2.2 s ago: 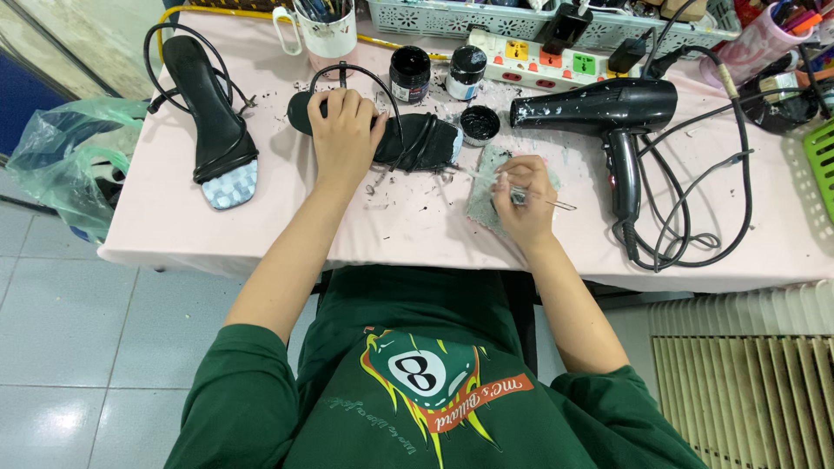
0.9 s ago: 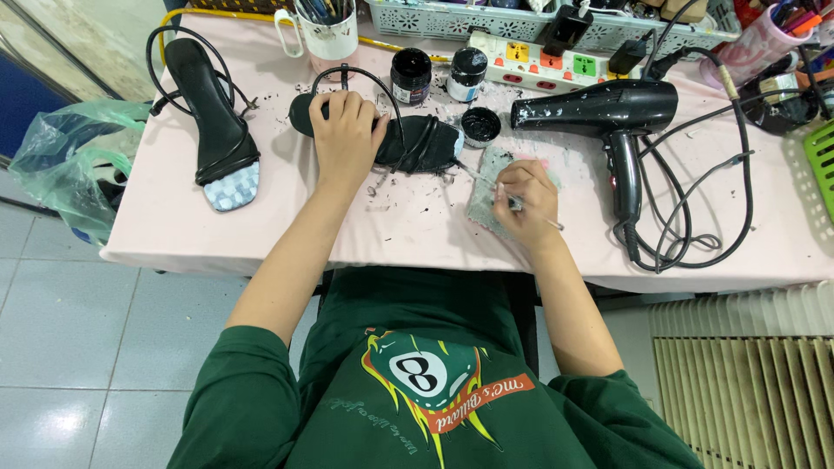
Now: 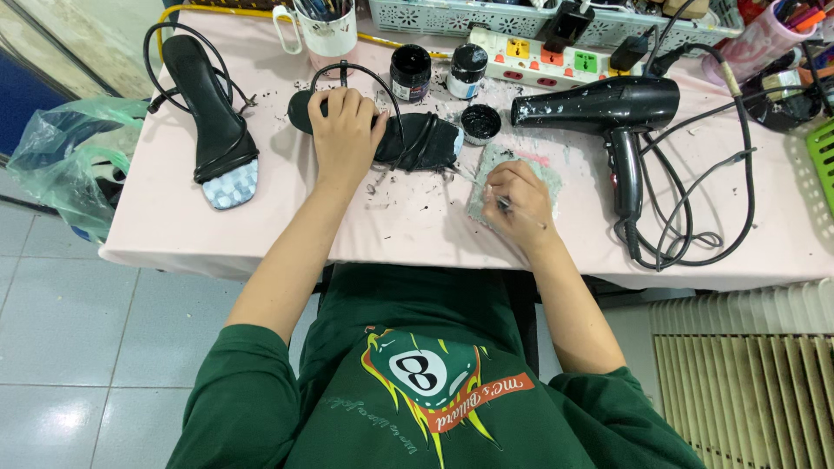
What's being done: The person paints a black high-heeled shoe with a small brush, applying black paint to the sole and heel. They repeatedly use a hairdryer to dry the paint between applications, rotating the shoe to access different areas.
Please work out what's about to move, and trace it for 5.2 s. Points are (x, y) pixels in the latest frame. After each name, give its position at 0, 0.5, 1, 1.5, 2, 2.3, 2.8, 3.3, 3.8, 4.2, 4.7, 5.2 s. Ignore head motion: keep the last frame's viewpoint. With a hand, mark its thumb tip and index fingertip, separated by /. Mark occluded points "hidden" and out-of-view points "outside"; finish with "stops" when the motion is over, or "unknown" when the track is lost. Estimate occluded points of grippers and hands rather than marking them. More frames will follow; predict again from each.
thin paintbrush: (499, 197) (524, 133) (521, 136) (510, 188) (504, 192) (504, 193) (507, 193) (507, 189) (505, 189) (507, 186) (510, 180) (511, 175)
right hand: (489, 190)/(501, 192) (514, 137)/(522, 137) (515, 131)/(520, 129) (503, 179)/(511, 183) (497, 187)/(508, 187) (496, 186)/(508, 188) (494, 185)/(505, 186) (495, 182)/(504, 183) (494, 180)/(504, 183) (497, 176)/(506, 177) (500, 170)/(512, 172) (501, 165)/(511, 168)

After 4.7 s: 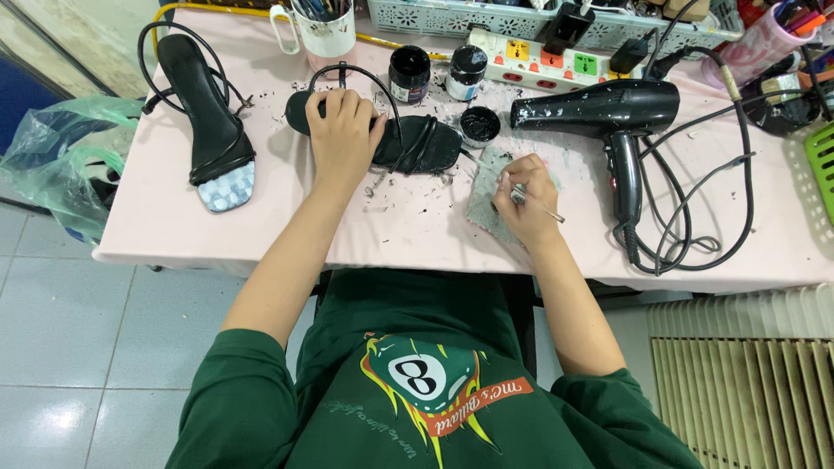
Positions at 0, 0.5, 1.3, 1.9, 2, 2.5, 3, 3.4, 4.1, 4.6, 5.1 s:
black strappy high-heeled sandal: (374, 135) (374, 137) (374, 136) (364, 118) (365, 122) stops
thin paintbrush: (511, 185) (512, 179) (547, 184) (574, 164) (574, 164) (527, 188) (523, 200) (525, 182) (539, 189) stops
left hand: (384, 118)/(370, 117) (383, 117)/(369, 115) (382, 116)/(368, 115) (350, 95)/(340, 101) (350, 98)/(341, 104) (352, 99)/(345, 108) (356, 101)/(349, 108) stops
right hand: (500, 175)/(512, 177) (501, 170)/(512, 172) (523, 167)/(530, 174) (581, 158)/(587, 166) (580, 158)/(587, 165) (527, 181)/(546, 187) (514, 186)/(530, 193) (522, 176)/(540, 182) (529, 172)/(544, 181) (522, 177)/(538, 184) (538, 183)/(555, 189)

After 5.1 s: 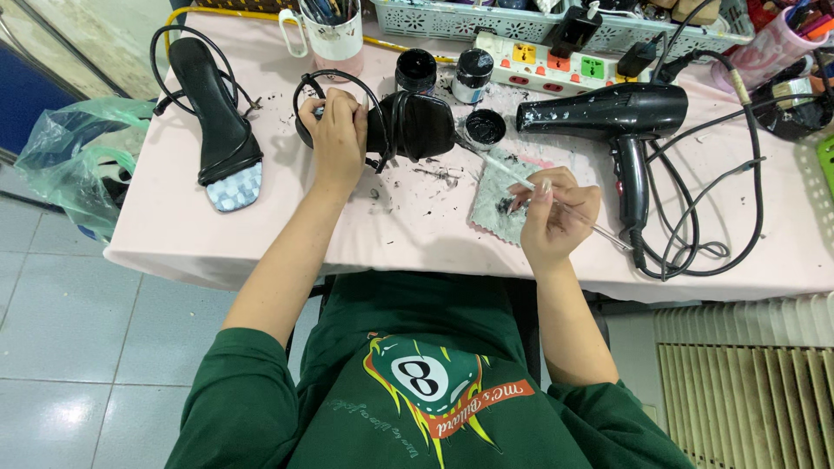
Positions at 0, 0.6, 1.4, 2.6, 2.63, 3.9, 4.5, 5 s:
black strappy high-heeled sandal: (375, 128) (376, 128) (377, 132) (372, 143) stops
thin paintbrush: (543, 194) (539, 199) (575, 197) (528, 196) stops
black hairdryer: (616, 116) (616, 116) (616, 116) (620, 114) (621, 113) (533, 82) (594, 122) (581, 131)
left hand: (364, 105)/(357, 112) (365, 105)/(358, 111) (375, 109)/(364, 111) (387, 123)/(374, 117) stops
right hand: (543, 184)/(560, 190) (547, 188)/(559, 195) (583, 192)/(593, 200) (615, 166)/(639, 163) (616, 167)/(637, 167) (571, 141)/(581, 101) (614, 161)/(633, 146) (602, 163)/(621, 147)

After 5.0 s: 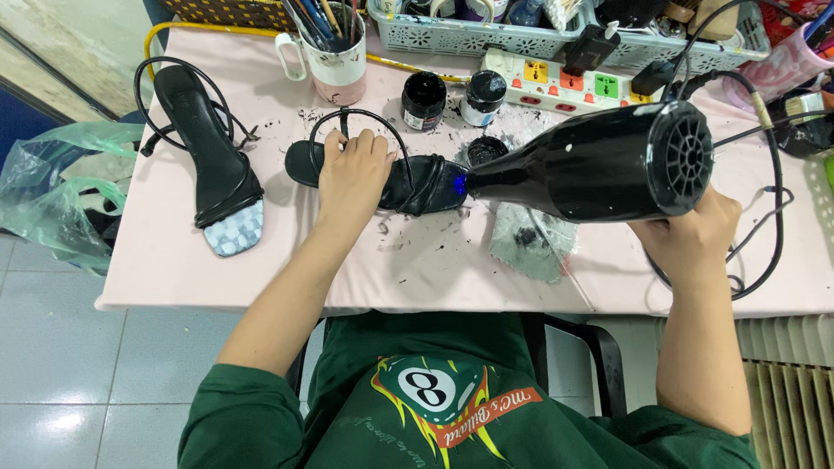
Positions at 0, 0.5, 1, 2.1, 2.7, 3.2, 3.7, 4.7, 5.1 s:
black hairdryer: (599, 165) (616, 177) (593, 200) (592, 170) (595, 149) (577, 164) (598, 163) (718, 177) (720, 180)
left hand: (392, 157)/(379, 153) (394, 160)/(379, 162) (389, 155)/(373, 161) (389, 155)/(373, 162) (388, 154)/(373, 161) (387, 157)/(372, 163) (386, 155)/(372, 162) (385, 168)/(375, 170) (385, 163)/(380, 160)
right hand: (622, 200)/(644, 187) (635, 204)/(658, 193) (645, 200)/(650, 197) (616, 192)/(634, 186) (608, 188)/(633, 177) (599, 196)/(621, 180) (614, 202)/(639, 189) (685, 208)/(737, 191) (693, 216)/(728, 206)

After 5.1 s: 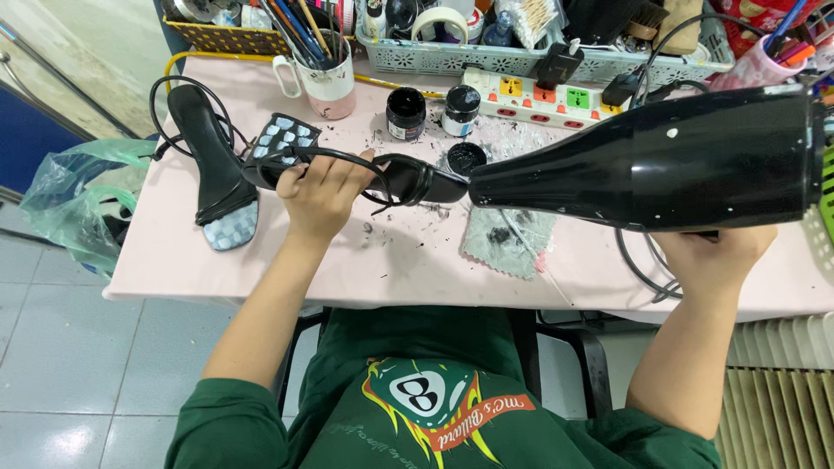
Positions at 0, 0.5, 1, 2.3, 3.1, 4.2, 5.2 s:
black strappy high-heeled sandal: (354, 173) (370, 173) (373, 179) (362, 178) (363, 200) (368, 210) (368, 211)
thin paintbrush: (530, 250) (530, 250) (530, 250) (530, 250) (548, 245) (484, 254) (479, 254)
black hairdryer: (658, 163) (637, 203) (640, 206) (608, 124) (594, 141) stops
left hand: (370, 163)/(365, 160) (370, 154)/(361, 168) (376, 161)/(370, 178) (362, 170)/(353, 170) (371, 208)/(358, 178) (378, 229)/(363, 187) (378, 231)/(364, 188)
right hand: (644, 199)/(671, 187) (626, 215)/(682, 195) (620, 217)/(691, 198) (601, 178)/(629, 159) (554, 251)/(557, 249) (484, 261)/(492, 258) (480, 255)/(488, 261)

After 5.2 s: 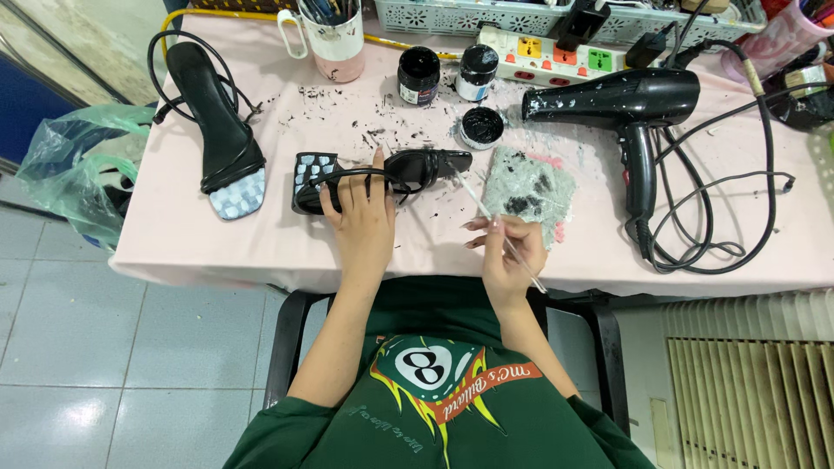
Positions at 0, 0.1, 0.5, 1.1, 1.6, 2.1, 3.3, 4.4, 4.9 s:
black strappy high-heeled sandal: (380, 179) (381, 179) (380, 177) (381, 177) (381, 176) (381, 176) (371, 149) (370, 163) (368, 161)
thin paintbrush: (495, 224) (511, 228) (515, 222) (512, 234) (503, 236) (528, 223) (518, 189) stops
black hairdryer: (624, 103) (624, 103) (624, 103) (624, 103) (624, 103) (624, 103) (621, 101) (582, 86) (558, 78)
left hand: (391, 200)/(376, 154) (390, 200)/(376, 154) (390, 198)/(376, 154) (390, 199)/(376, 154) (390, 199)/(375, 153) (391, 198)/(376, 153) (365, 164)/(364, 138) (378, 168)/(373, 153) (378, 168)/(375, 152)
right hand: (498, 225)/(506, 231) (508, 224)/(515, 230) (515, 218)/(522, 226) (509, 225)/(516, 232) (499, 222)/(506, 228) (531, 218)/(535, 227) (605, 163)/(646, 137) (602, 164)/(631, 126) (590, 154)/(615, 115)

